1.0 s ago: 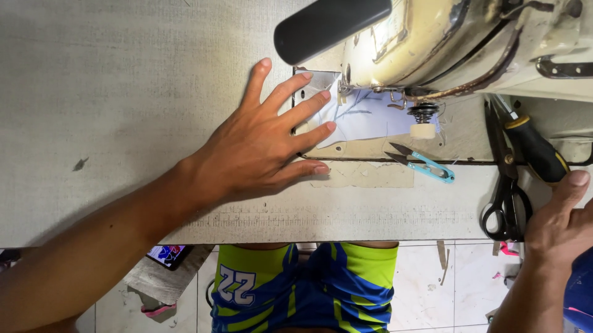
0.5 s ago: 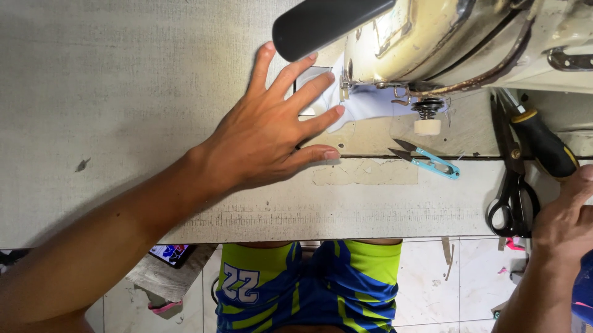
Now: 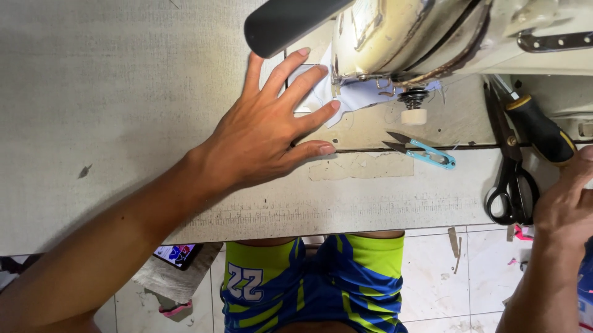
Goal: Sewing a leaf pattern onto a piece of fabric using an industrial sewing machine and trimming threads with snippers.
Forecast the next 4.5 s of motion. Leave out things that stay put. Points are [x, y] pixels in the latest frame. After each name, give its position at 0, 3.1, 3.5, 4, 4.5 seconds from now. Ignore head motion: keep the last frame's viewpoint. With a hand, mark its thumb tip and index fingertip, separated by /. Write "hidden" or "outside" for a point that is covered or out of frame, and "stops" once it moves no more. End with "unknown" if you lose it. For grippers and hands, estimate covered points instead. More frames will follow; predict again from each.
white fabric piece with leaf pattern: [347, 93] [199, 27] [193, 116] [181, 108] [189, 105]
light blue thread snippers: [422, 152] [422, 152] [325, 169] [275, 167] [291, 171]
left hand: [333, 150]/[337, 106] [229, 92]/[214, 50] [247, 174]/[202, 123] [245, 173]/[191, 120] [247, 176]/[197, 120]
right hand: [567, 154]/[592, 155] [429, 178]/[449, 141] [343, 167]/[334, 153] [259, 176]/[275, 162] [274, 175]/[284, 162]

